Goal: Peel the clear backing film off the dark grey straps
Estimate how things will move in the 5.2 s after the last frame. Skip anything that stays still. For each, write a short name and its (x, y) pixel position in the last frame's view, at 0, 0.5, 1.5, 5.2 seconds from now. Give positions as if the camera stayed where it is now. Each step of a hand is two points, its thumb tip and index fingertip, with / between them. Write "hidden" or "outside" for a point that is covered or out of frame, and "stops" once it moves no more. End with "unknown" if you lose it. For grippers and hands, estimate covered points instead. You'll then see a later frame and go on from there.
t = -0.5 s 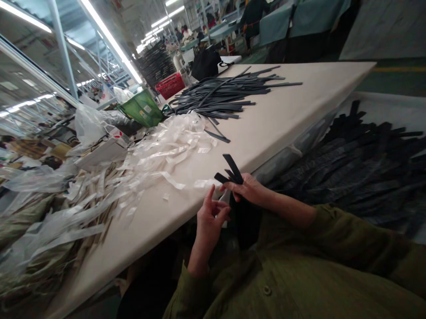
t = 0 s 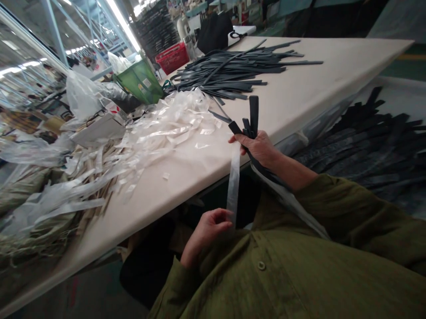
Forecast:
bunch of dark grey straps: (252, 133) (252, 131) (239, 180) hidden
clear film strip: (234, 182) (232, 185) (227, 181) (239, 166)
left hand: (233, 225)/(234, 216) (234, 222)/(236, 227) (246, 205)/(247, 205) (329, 243)/(320, 232)
right hand: (234, 134)/(231, 141) (236, 128)/(233, 132) (230, 186)/(233, 191) unknown

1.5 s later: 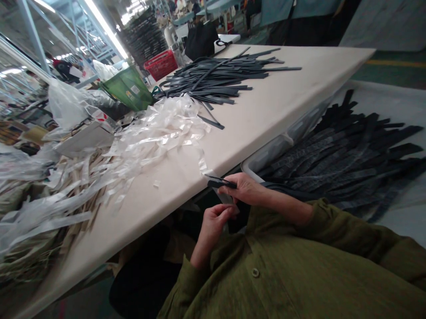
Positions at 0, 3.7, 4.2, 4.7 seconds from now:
bunch of dark grey straps: (228, 184) hidden hidden (376, 238)
clear film strip: (216, 186) (227, 170) (224, 167) (232, 169)
left hand: (236, 209)/(237, 209) (313, 242)/(307, 231) (317, 241)/(311, 230) (288, 212)/(287, 215)

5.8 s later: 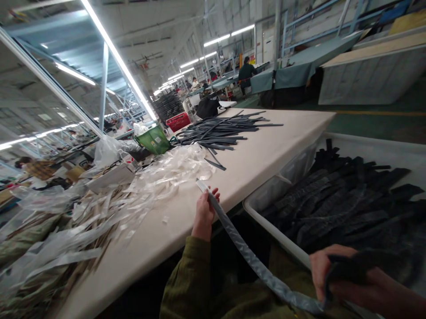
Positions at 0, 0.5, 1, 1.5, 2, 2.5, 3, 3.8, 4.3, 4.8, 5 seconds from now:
bunch of dark grey straps: (353, 269) (260, 191) (254, 214) (282, 194) (289, 195) (385, 202) outside (308, 238) (244, 220) (236, 222) (236, 219)
dark grey strap: (256, 264) (247, 279) (253, 256) (263, 262) (262, 254) (316, 242) (397, 205) hidden hidden hidden hidden
clear film strip: (250, 257) (249, 283) (256, 263) (265, 265) (259, 264) (309, 252) (372, 215) hidden hidden hidden hidden
clear film strip: hidden hidden (197, 205) (196, 199) (195, 193) stops
left hand: (209, 190)/(212, 187) (236, 229)/(240, 223) (217, 196)/(229, 196) unknown
right hand: (315, 274)/(314, 286) (247, 200)/(241, 200) (242, 222)/(243, 230) (261, 201)/(256, 208) (266, 203)/(261, 205) (343, 195)/(337, 201) outside (310, 240)/(305, 235) (240, 247)/(236, 240) (233, 224)/(231, 237) (232, 226)/(234, 236)

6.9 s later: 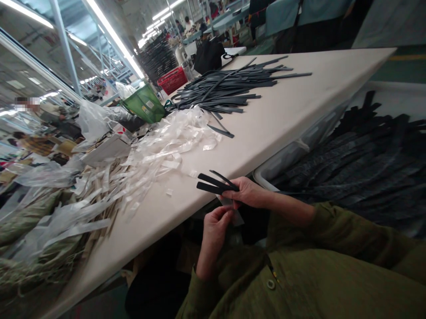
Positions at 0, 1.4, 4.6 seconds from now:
bunch of dark grey straps: (223, 186) (257, 207) (311, 227)
dark grey strap: (210, 188) (244, 205) (262, 203)
clear film strip: (216, 197) (204, 180) (218, 174)
left hand: (235, 210)/(237, 208) (222, 194)/(223, 196) (290, 221)/(290, 221)
right hand: (219, 196)/(222, 198) (248, 217)/(256, 225) (290, 229)/(296, 238)

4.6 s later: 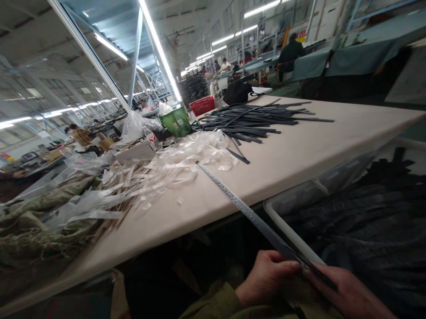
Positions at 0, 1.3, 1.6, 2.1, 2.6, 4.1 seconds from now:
bunch of dark grey straps: (321, 275) outside (373, 216) (357, 238) hidden (290, 238)
dark grey strap: (270, 235) (279, 282) (284, 291) (310, 269) outside hidden
clear film strip: (230, 195) (271, 272) (283, 293) (308, 277) outside hidden
left hand: (297, 260)/(298, 262) (229, 187)/(231, 184) (284, 248)/(290, 245) (313, 265)/(311, 263) (326, 287)/(324, 271) (289, 247)/(284, 236)
right hand: (297, 271)/(304, 285) (395, 291)/(367, 307) (344, 224)/(326, 227) (336, 240)/(313, 235) outside (282, 261)/(281, 262)

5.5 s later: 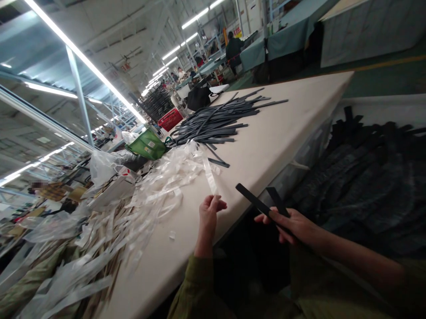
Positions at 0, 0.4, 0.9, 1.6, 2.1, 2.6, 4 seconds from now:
bunch of dark grey straps: (276, 207) (240, 205) (261, 206) (287, 253) (285, 256) (317, 269) (322, 278)
dark grey strap: (254, 200) (222, 202) (237, 196) (259, 237) (262, 237) (270, 246) (258, 244)
clear film strip: (210, 177) (229, 203) (232, 210) (222, 200) (222, 200) (215, 199) (216, 210)
left hand: (218, 195)/(221, 199) (253, 239)/(251, 236) (252, 231)/(253, 233) (230, 214)/(234, 217) (233, 213)/(237, 217) (246, 223)/(252, 223) (267, 246)/(277, 242)
right hand: (266, 211)/(263, 225) (234, 211)/(238, 221) (253, 212)/(250, 219) (286, 256)/(292, 265) (283, 256)/(290, 265) (295, 268)/(304, 284) (303, 274)/(317, 293)

